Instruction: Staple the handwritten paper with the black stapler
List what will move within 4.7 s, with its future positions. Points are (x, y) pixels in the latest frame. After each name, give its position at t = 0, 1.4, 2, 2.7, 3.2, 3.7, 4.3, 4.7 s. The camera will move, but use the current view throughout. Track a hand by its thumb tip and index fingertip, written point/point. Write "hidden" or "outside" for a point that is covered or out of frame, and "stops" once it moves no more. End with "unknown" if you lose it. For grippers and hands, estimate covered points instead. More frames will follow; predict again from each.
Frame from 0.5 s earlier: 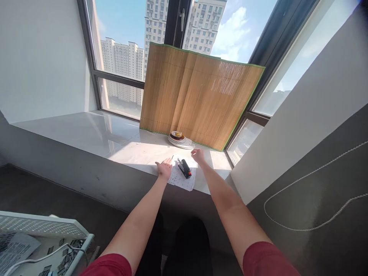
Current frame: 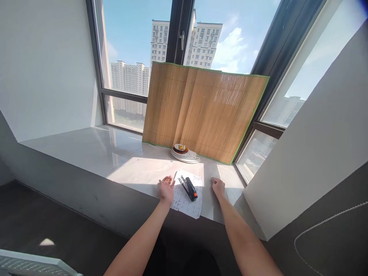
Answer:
small strip of staples: (212, 180) (209, 173) stops
left hand: (160, 179)/(168, 176) (172, 166)/(173, 167) (171, 166)/(174, 168) (177, 179)/(180, 180) (178, 180)/(181, 179) unknown
right hand: (214, 181)/(211, 179) (213, 181)/(209, 180) (213, 181)/(210, 181) (199, 181)/(197, 180) (190, 190)/(189, 182) stops

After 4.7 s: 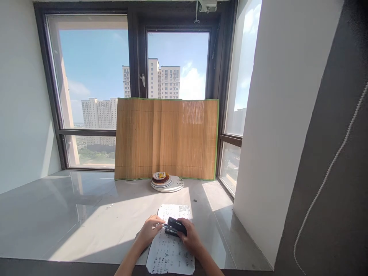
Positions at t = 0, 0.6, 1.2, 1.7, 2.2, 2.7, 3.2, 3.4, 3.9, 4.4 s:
black stapler: (176, 227) (174, 239) (203, 217) (199, 219) (196, 216) (196, 216) (196, 216) (196, 216) (203, 213) (205, 212)
handwritten paper: (173, 241) (173, 241) (172, 235) (172, 254) (175, 254) (175, 254) (175, 254) (175, 254) (175, 254) (178, 249)
left hand: (164, 223)/(166, 224) (168, 244)/(170, 227) (168, 239)/(170, 235) (186, 238)/(187, 221) (190, 244)/(194, 224) (191, 244)/(194, 225) (192, 243)/(195, 225) (192, 243)/(194, 225) (192, 242)/(194, 225) (186, 222)/(187, 216)
right hand: (180, 234)/(177, 222) (176, 245)/(172, 236) (201, 219)/(201, 212) (202, 221)/(196, 211) (202, 220)/(192, 209) (202, 221)/(191, 210) (201, 219)/(191, 211) (201, 220)/(191, 212) (208, 218)/(203, 205) (208, 217)/(207, 209)

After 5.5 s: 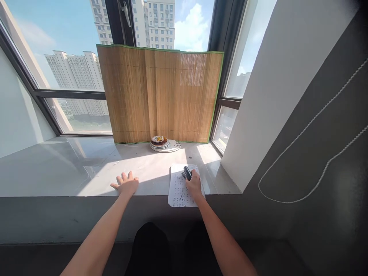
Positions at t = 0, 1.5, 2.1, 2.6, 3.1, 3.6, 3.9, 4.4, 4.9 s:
black stapler: (187, 174) (179, 172) (179, 172) (179, 172) (179, 172) (182, 172) (181, 173) (183, 176) (184, 176)
left hand: (134, 178)/(131, 173) (133, 178)/(131, 174) (132, 178)/(131, 173) (132, 178)/(131, 174) (132, 178)/(131, 174) (136, 177)/(136, 174) (172, 184)/(174, 178) stops
right hand: (187, 177)/(189, 174) (182, 162)/(181, 161) (155, 161)/(156, 156) (178, 160)/(177, 157) (183, 160)/(182, 159) (182, 179)/(185, 178) (184, 178)/(184, 174) (191, 177)/(191, 172) (195, 170)/(192, 174)

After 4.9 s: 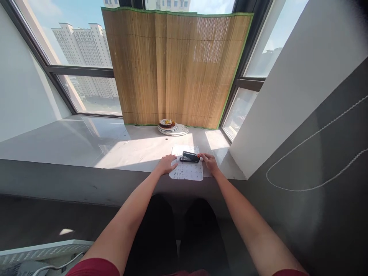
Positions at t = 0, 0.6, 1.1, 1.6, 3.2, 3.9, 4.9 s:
black stapler: (190, 157) (192, 157) (192, 157) (192, 157) (187, 156) (187, 152) (183, 154)
left hand: (177, 164)/(178, 159) (177, 163)/(175, 155) (177, 163)/(176, 153) (177, 162)/(179, 154) (172, 160)/(174, 155) (162, 147)/(166, 145) (168, 149)/(172, 144)
right hand: (201, 154)/(198, 157) (200, 154)/(198, 159) (198, 155)/(197, 155) (193, 161)/(194, 155) (184, 160)/(185, 157) (181, 154)/(181, 150) (183, 153)/(178, 148)

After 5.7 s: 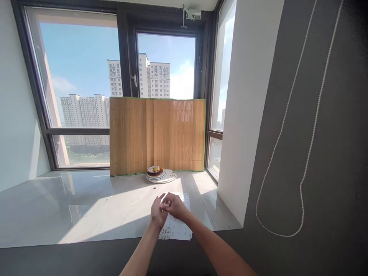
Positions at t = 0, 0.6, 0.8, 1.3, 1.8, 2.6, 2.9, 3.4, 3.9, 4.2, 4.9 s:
small strip of staples: (154, 188) (154, 188) (154, 188) (154, 188) (154, 188) (161, 200) (164, 205) (168, 206) hidden hidden hidden
small strip of staples: (162, 205) (199, 196) (197, 186) (191, 192) stops
left hand: (159, 196)/(164, 192) (147, 214)/(146, 211) (147, 215)/(146, 211) (146, 215)/(143, 210) (153, 200)/(154, 195) unknown
right hand: (165, 207)/(163, 204) (200, 197)/(197, 199) (199, 187)/(196, 188) (195, 193)/(192, 193) (198, 202)/(198, 204) (198, 202)/(198, 205) (193, 201)/(192, 202) (180, 216)/(178, 206) stops

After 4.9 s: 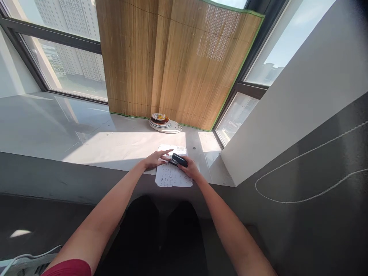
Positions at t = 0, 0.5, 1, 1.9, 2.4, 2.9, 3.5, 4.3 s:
black stapler: (179, 161) (194, 156) (195, 153) stops
left hand: (167, 163)/(173, 150) (165, 162)/(170, 160) (163, 162)/(169, 161) (184, 164)/(188, 157) stops
right hand: (178, 164)/(177, 157) (194, 157)/(196, 154) (198, 153)/(196, 149) (196, 155)/(190, 147) stops

